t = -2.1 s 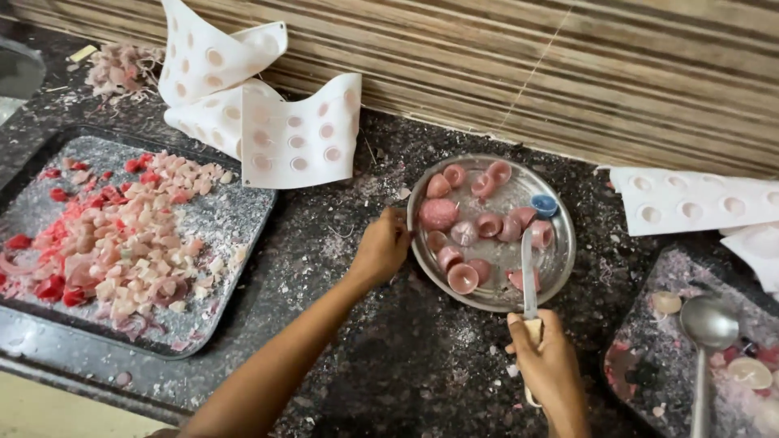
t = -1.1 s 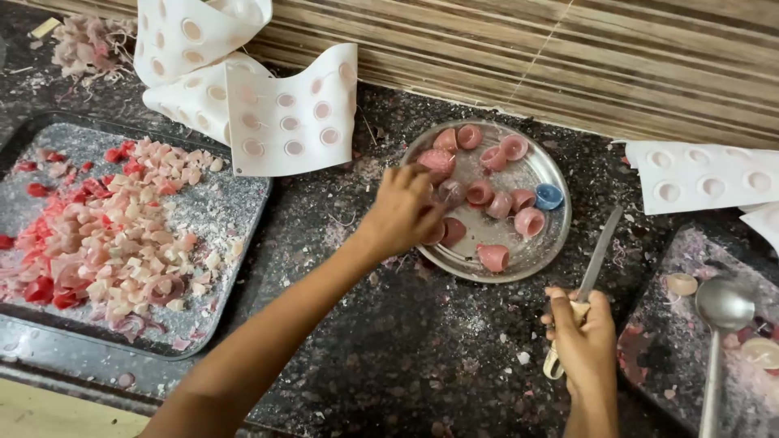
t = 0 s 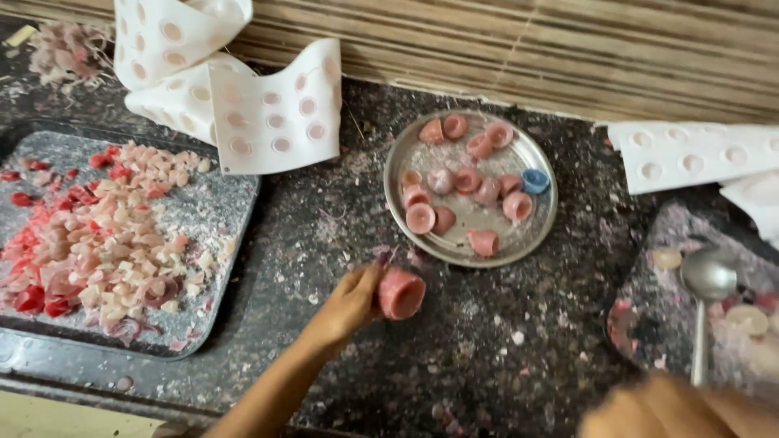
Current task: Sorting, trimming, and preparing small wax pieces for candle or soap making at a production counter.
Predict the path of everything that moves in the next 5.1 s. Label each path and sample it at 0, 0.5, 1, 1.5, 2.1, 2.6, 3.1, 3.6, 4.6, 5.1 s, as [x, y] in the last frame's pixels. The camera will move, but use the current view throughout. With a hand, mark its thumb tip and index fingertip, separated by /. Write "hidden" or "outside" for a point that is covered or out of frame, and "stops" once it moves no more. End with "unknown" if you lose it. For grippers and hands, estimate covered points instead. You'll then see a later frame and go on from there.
small knife with cream handle: hidden hidden hidden [542, 257] [560, 270] [383, 296] [245, 240] [251, 245] stops
round steel plate: [471, 186] [471, 186] [471, 186] [466, 198] [507, 176] [482, 189] stops
large pink strawberry-shaped candle: [400, 293] [414, 333] [386, 328] [421, 352] [433, 322] stops
batch of small pink wax cups: [467, 183] [467, 183] [467, 183] [467, 183] [495, 171] [477, 180] stops
small blue wax cup: [536, 181] [536, 181] [536, 181] [536, 181] [552, 174] [545, 181] stops
pile of chopped pink and red wax: [97, 237] [97, 237] [97, 237] [97, 237] [107, 247] [93, 261] [60, 243] [65, 235] [58, 227] [26, 251]
left hand: [376, 262]/[397, 268] [405, 304]/[404, 313] [385, 314]/[379, 299] [424, 371]/[419, 338] [232, 295]/[224, 248] [258, 292]/[256, 246] [130, 233]/[130, 194] [222, 206]/[226, 172] [146, 137]/[118, 115] [99, 182]/[49, 153]

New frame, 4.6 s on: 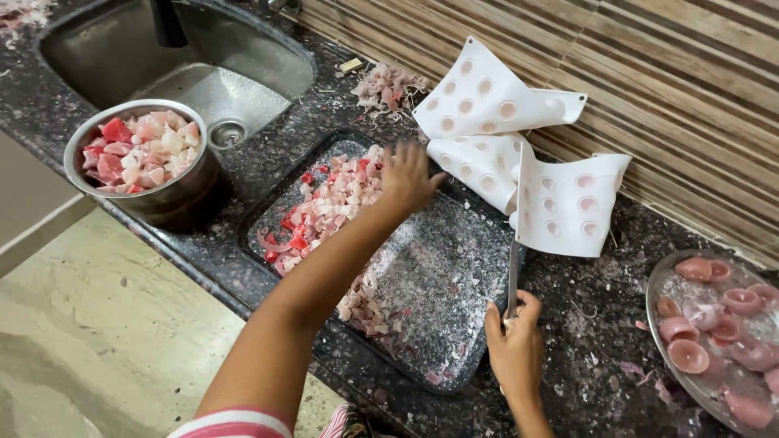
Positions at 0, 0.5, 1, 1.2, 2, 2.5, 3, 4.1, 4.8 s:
small knife with cream handle: [512, 307] [512, 309] [511, 308] [509, 309] [509, 309] [510, 308] [511, 321] outside [639, 349]
round steel plate: [727, 343] [727, 343] [727, 343] [727, 343] [727, 343] [727, 343] [727, 343] [721, 350] [523, 307]
batch of small pink wax cups: [722, 328] [722, 328] [722, 328] [722, 328] [722, 328] [722, 328] [722, 328] [705, 329] [465, 280]
small blue wax cup: outside outside outside outside outside outside outside outside [539, 245]
pile of chopped pink and red wax: [335, 213] [330, 230] [334, 217] [329, 208] [317, 211] stops
left hand: [442, 173]/[422, 145] [415, 202]/[375, 160] [398, 344]/[427, 331] [372, 305]/[402, 298] [443, 318]/[452, 273] [487, 305]/[497, 273] [467, 259]/[465, 222] [435, 310]/[424, 276] [371, 242]/[382, 217]
right hand: [489, 307]/[514, 297] [491, 305]/[515, 296] [487, 306]/[513, 297] [486, 307]/[512, 296] [487, 306]/[512, 297] [492, 306]/[517, 294] [498, 315]/[518, 305] outside [615, 340]/[611, 326]

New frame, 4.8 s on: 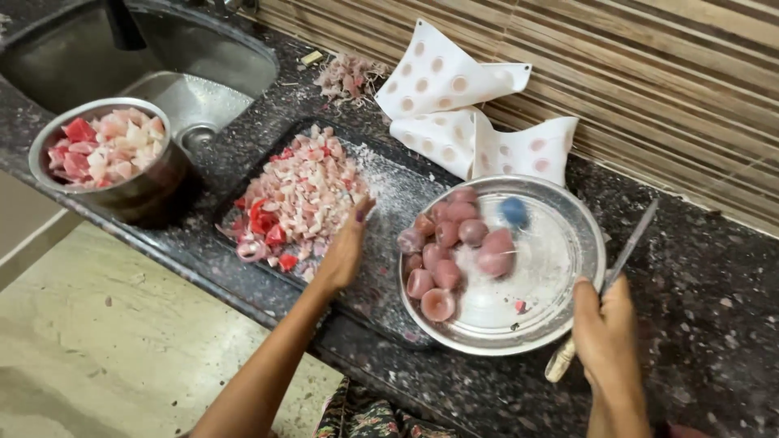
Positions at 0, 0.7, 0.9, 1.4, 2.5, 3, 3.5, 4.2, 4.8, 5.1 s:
small knife with cream handle: [605, 287] [512, 192] [510, 194] [637, 243] [647, 395] [648, 416] [628, 360] outside outside outside
round steel plate: [502, 265] [420, 196] [421, 193] [513, 206] [601, 343] [591, 344] [580, 341] [568, 341] [496, 361] [514, 366]
large pink strawberry-shaped candle: [637, 395] [637, 395] [637, 395] [637, 395] [637, 395] [637, 395] [662, 423] outside outside outside
batch of small pink wax cups: [448, 249] [373, 205] [371, 212] [395, 239] [390, 243] stops
small blue wax cup: [514, 212] [414, 167] [406, 171] [413, 188] stops
left hand: [355, 216]/[364, 195] [372, 231]/[360, 193] [383, 247]/[362, 190] [406, 268]/[409, 238] [518, 323]/[514, 297] [489, 269]/[487, 268] [115, 135]/[106, 128] [514, 307]/[507, 265] [433, 332]/[426, 294] [452, 320]/[443, 283]
right hand: [584, 282]/[580, 271] [493, 207]/[507, 211] [490, 209]/[507, 213] [605, 241]/[615, 242] [618, 403]/[644, 390] [623, 406]/[622, 393] [615, 364]/[617, 346] outside outside outside

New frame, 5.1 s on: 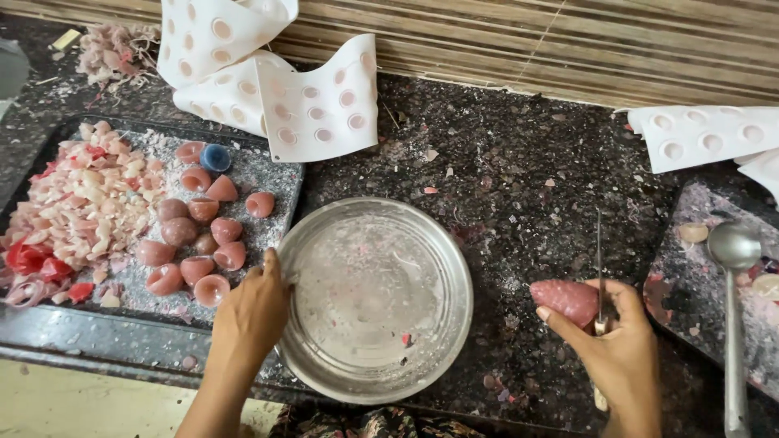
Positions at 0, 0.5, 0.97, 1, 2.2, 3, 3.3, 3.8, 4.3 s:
small knife with cream handle: [600, 310] [611, 279] [494, 300] [493, 298] [470, 271] [455, 282] [455, 284] [447, 258] [497, 268]
round steel plate: [371, 301] [281, 245] [367, 126] [370, 117] [386, 117] stops
large pink strawberry-shaped candle: [565, 302] [585, 279] [585, 248] stops
small purple-pink wax scraps: hidden [452, 235] [452, 235] [452, 235] [440, 233] [419, 224] [407, 231] [435, 229] [463, 227]
left hand: [280, 284]/[264, 249] [187, 262]/[175, 230] [283, 142]/[271, 116] [292, 137]/[277, 112] [430, 240]/[428, 229] [420, 228]/[422, 222] [410, 226]/[407, 222] [410, 232]/[410, 224] [451, 235]/[454, 208]
right hand: [549, 311]/[585, 286] [566, 284]/[617, 264] [501, 312]/[492, 284] [499, 312]/[490, 284] [478, 295]/[474, 270] [466, 301]/[456, 276] [471, 299]/[458, 278] [461, 282]/[452, 260] [517, 289]/[502, 269]

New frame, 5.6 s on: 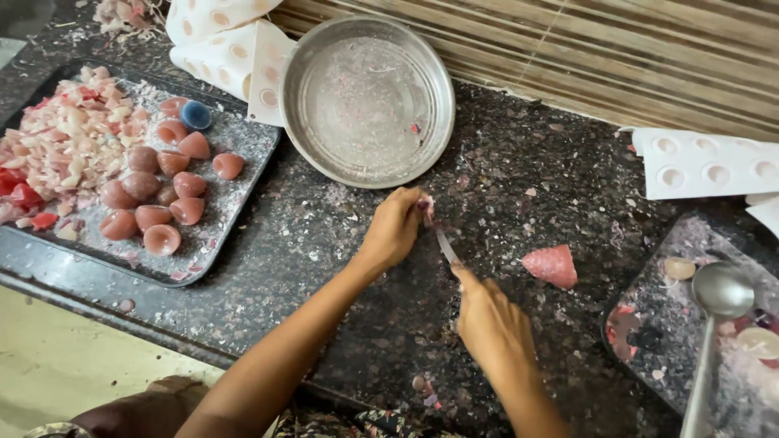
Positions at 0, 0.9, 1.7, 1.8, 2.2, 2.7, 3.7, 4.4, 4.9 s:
small knife with cream handle: [454, 262] [477, 258] [414, 259] [416, 271] [400, 268] [392, 266] [384, 242] [362, 237] [356, 245]
small purple-pink wax scraps: [425, 207] [421, 216] [324, 210] [321, 219] [365, 227] [344, 227] [301, 228] [339, 231] [350, 242]
left hand: [422, 205]/[427, 206] [415, 221]/[415, 212] [324, 207]/[329, 213] [339, 219]/[334, 213] [361, 231]/[363, 217] [378, 225]/[368, 219] [303, 230]/[303, 212] [340, 230]/[322, 218] [356, 243]/[326, 212]
right hand: [467, 289]/[461, 264] [485, 288]/[479, 264] [419, 279]/[412, 252] [424, 280]/[416, 252] [414, 282]/[408, 261] [406, 284]/[399, 265] [415, 278]/[393, 240] [387, 271]/[373, 235] [380, 270]/[363, 243]

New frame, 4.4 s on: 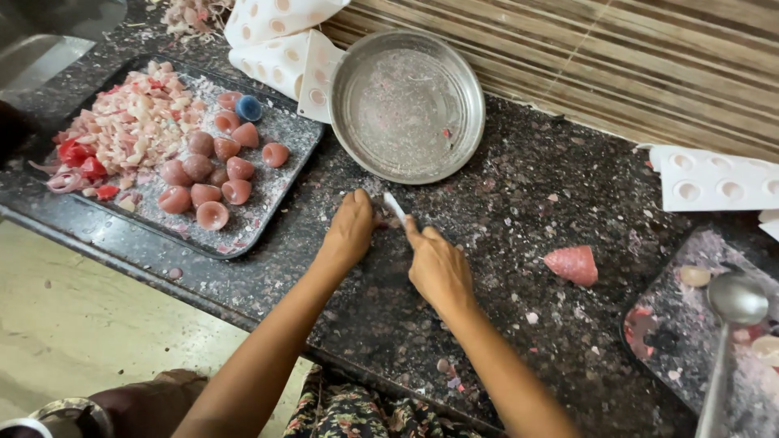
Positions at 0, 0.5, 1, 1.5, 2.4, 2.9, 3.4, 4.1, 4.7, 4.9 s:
small knife with cream handle: [403, 220] [397, 227] [414, 244] [393, 241] [262, 195] [305, 188] [447, 250] [481, 273] [471, 279] [466, 281]
small purple-pink wax scraps: [377, 219] [386, 230] hidden hidden [91, 96] hidden hidden hidden hidden hidden
left hand: [378, 218]/[363, 206] [392, 230]/[367, 200] [389, 217]/[378, 202] [390, 216]/[376, 202] [87, 91]/[88, 108] [90, 80]/[93, 69] [288, 195]/[285, 158] [352, 238]/[354, 208] [444, 258]/[450, 216] [449, 259]/[460, 224]
right hand: [423, 252]/[412, 220] [417, 251]/[403, 227] [435, 273]/[423, 240] [406, 265]/[394, 236] [268, 211]/[258, 179] [304, 207]/[307, 173] [444, 261]/[457, 249] [478, 283]/[480, 275] [471, 291]/[477, 280] [466, 290]/[472, 277]

